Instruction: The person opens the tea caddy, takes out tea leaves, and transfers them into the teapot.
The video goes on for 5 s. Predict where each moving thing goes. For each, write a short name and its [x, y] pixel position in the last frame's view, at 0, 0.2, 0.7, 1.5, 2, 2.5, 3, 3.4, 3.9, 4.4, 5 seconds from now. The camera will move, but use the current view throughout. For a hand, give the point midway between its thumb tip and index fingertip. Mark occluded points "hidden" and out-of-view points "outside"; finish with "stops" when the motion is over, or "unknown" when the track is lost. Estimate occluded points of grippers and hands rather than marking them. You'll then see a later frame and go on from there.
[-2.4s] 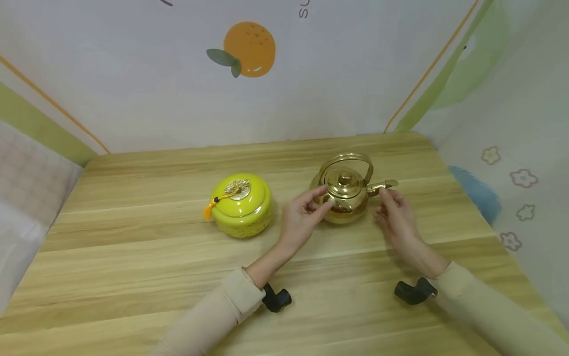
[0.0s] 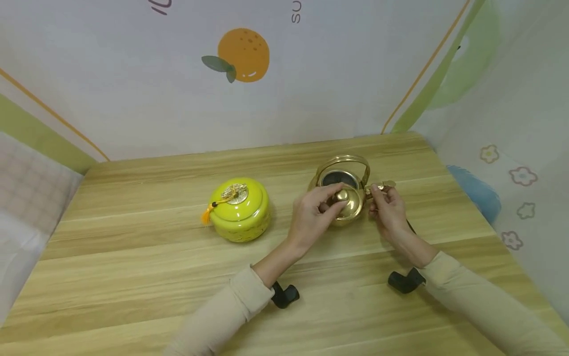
gold teapot lid: [346, 203] [338, 226] [322, 254] [320, 254] [316, 255] stops
left hand: [341, 196] [335, 221] [321, 250] [318, 252] [312, 246] [275, 229] [240, 208] [225, 194] [232, 191] stops
right hand: [371, 188] [370, 187] [371, 187] [371, 188] [374, 195] [357, 205] [301, 205] [270, 203] [257, 201] stops

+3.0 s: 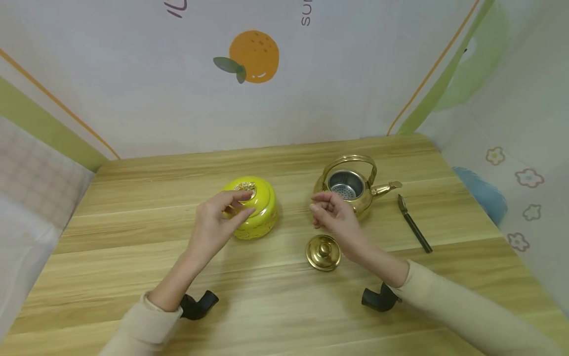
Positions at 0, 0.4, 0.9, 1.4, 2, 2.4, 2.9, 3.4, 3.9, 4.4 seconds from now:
left hand: [248, 205] [234, 191] [241, 189] stops
right hand: [308, 204] [278, 201] [264, 200] stops

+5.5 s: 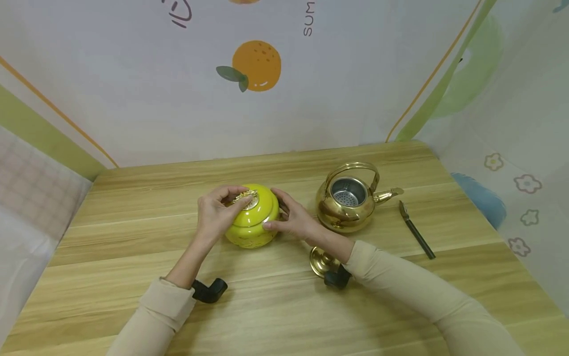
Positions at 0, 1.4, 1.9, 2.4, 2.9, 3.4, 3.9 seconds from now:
yellow caddy lid with tassel: [251, 204] [191, 215] [184, 242] [185, 252] stops
left hand: [243, 195] [180, 203] [176, 232] [177, 243] [178, 246] [178, 244] [189, 222]

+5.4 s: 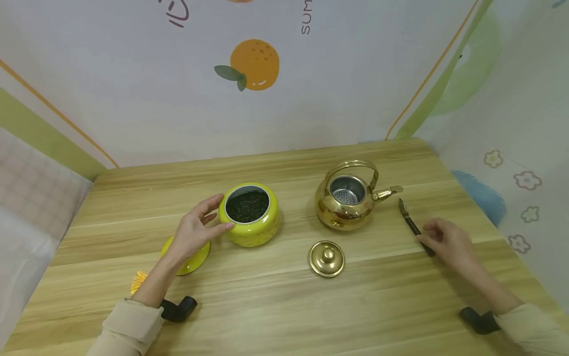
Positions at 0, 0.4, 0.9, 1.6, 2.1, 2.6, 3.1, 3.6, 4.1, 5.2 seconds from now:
dark tea scoop: [414, 227] [414, 228] [433, 209] [322, 182] [271, 199] [266, 205] [269, 202] [266, 200] [260, 200] [261, 200]
right hand: [419, 235] [421, 242] [441, 224] [339, 194] [285, 202] [274, 203] [270, 202] [263, 200] [253, 203] [257, 199]

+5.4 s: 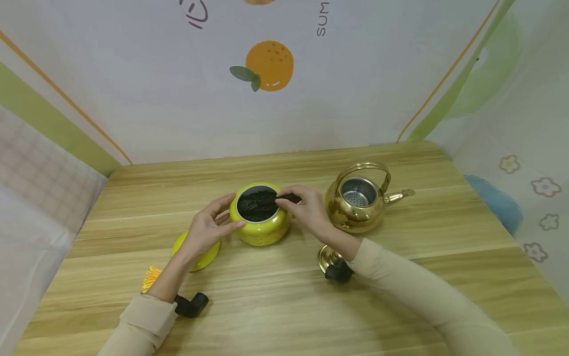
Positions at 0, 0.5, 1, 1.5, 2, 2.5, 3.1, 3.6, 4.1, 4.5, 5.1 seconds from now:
dark tea scoop: [274, 201] [281, 201] [302, 199] [362, 196] [398, 195] [388, 194] [383, 193] [385, 191] [388, 193] [333, 194] [283, 198]
left hand: [235, 209] [234, 209] [232, 203] [275, 201] [324, 201] [336, 195] [337, 196] [338, 196] [330, 200] [280, 220] [236, 210]
right hand: [272, 199] [286, 199] [315, 199] [376, 198] [415, 197] [398, 193] [388, 192] [392, 191] [401, 193] [346, 193] [284, 193]

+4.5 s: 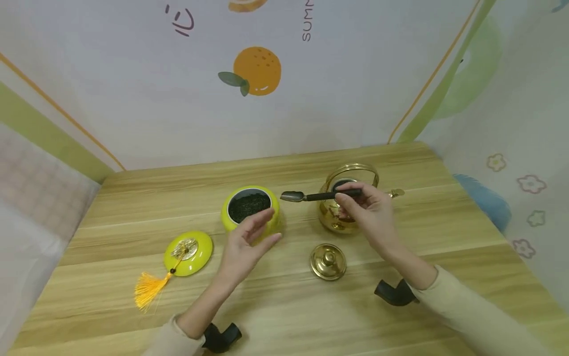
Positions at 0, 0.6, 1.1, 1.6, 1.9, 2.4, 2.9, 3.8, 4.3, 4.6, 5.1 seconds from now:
dark tea scoop: [321, 196] [274, 200] [270, 201] [267, 201] [265, 201] [262, 201] [263, 201] [272, 203] [286, 202] [313, 199] [375, 199]
left hand: [270, 222] [228, 214] stops
right hand: [334, 194] [274, 195] [267, 197] [261, 199] [258, 201] [253, 202] [256, 201] [275, 200] [296, 199] [325, 199] [387, 199]

